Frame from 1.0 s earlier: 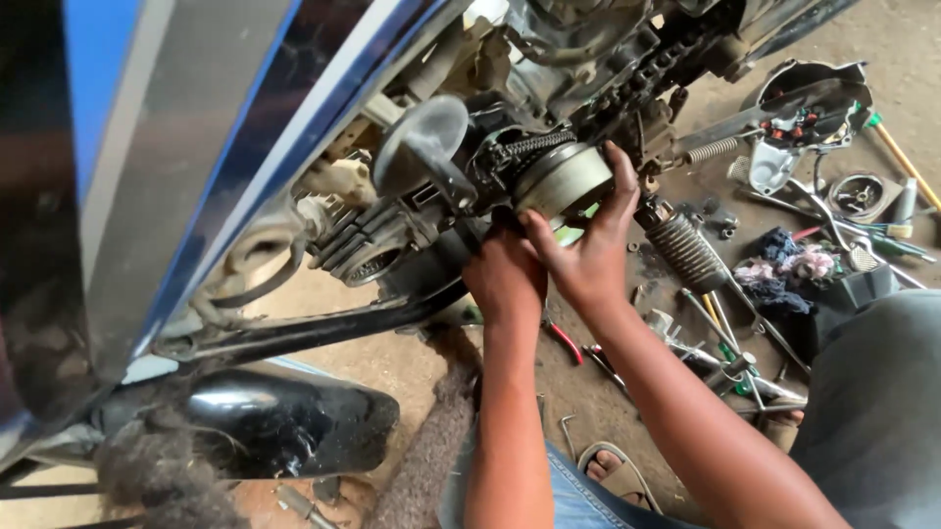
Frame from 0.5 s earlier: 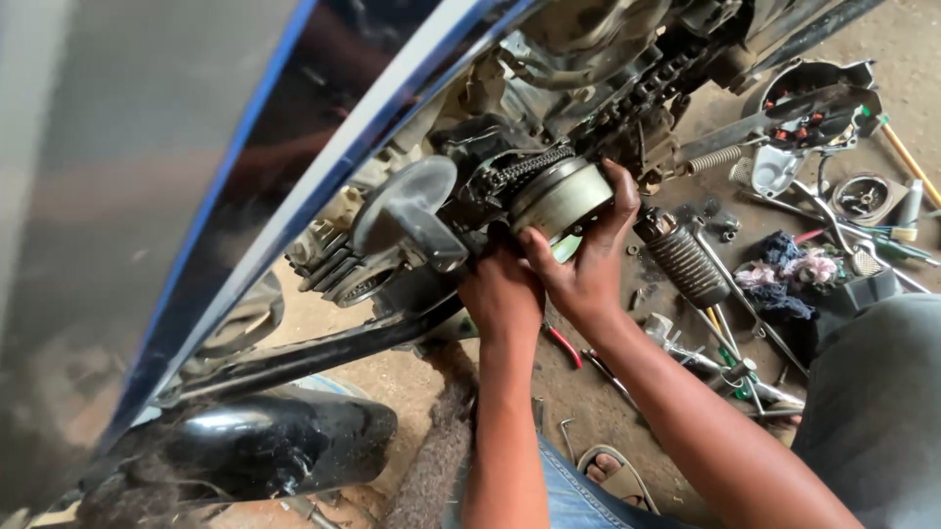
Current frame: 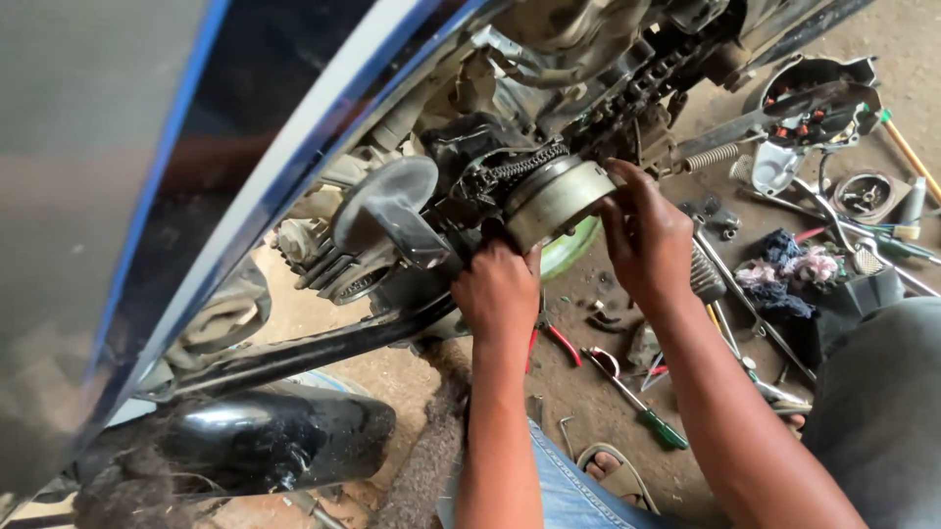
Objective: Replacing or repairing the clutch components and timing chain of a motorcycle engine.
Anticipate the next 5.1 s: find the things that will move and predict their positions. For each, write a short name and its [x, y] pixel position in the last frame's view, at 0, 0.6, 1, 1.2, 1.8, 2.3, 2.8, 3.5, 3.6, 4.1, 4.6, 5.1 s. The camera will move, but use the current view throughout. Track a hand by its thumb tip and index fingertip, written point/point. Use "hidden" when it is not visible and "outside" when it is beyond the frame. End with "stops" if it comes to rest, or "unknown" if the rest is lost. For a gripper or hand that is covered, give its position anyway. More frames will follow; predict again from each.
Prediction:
silver cylindrical flywheel rotor: [557, 201] [561, 206] [559, 202] [558, 207] [545, 225] [550, 216] [543, 212] [546, 211] [543, 212] [532, 222] [535, 226] [547, 221]
left hand: [539, 243]/[508, 264] [544, 248]/[510, 268] [543, 249]/[508, 265] [544, 244]/[512, 262] [524, 261]/[505, 287] [531, 251]/[512, 263] [527, 246]/[511, 264] [530, 246]/[513, 264] [530, 247]/[515, 267] [527, 252]/[516, 254] [530, 249]/[522, 250] [535, 252]/[503, 231]
right hand: [597, 203]/[614, 159] [607, 199]/[607, 166] [603, 195]/[602, 157] [603, 201]/[599, 163] [582, 227]/[612, 216] [590, 213]/[605, 190] [591, 205]/[607, 181] [586, 210]/[604, 181] [587, 206]/[609, 185] [575, 211]/[594, 193] [570, 224]/[564, 187] [586, 227]/[582, 171]

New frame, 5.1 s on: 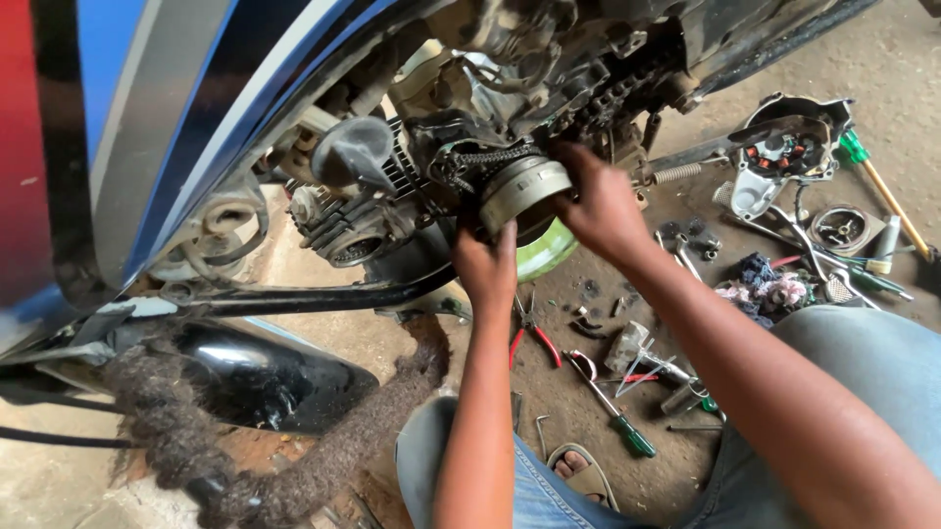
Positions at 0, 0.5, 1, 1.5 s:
left hand: [515, 222]/[490, 205] [511, 218]/[475, 203] stops
right hand: [555, 196]/[553, 148] [561, 196]/[546, 143] [559, 200]/[550, 149] [565, 198]/[580, 141]

